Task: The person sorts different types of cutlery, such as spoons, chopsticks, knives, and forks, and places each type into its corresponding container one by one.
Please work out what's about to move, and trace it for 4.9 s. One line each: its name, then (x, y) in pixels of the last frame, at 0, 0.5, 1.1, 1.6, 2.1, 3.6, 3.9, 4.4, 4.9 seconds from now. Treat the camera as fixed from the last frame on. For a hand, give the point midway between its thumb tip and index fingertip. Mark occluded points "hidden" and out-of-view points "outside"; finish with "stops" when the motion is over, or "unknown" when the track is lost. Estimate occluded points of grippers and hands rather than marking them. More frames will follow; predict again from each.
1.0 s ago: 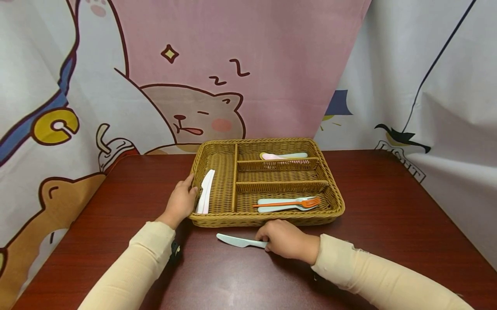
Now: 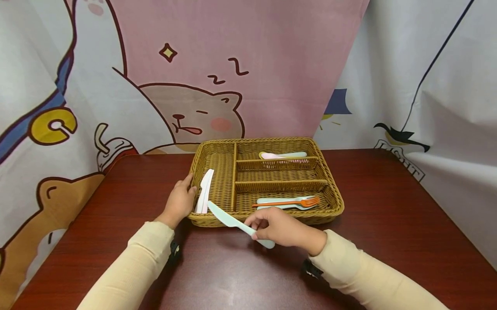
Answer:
light blue plastic knife: (241, 226) (236, 205) (226, 186) (220, 176) (213, 175) (204, 182) (203, 184) (202, 190) (202, 190)
right hand: (254, 234) (246, 217) (233, 197) (224, 185) (215, 181) (207, 188) stops

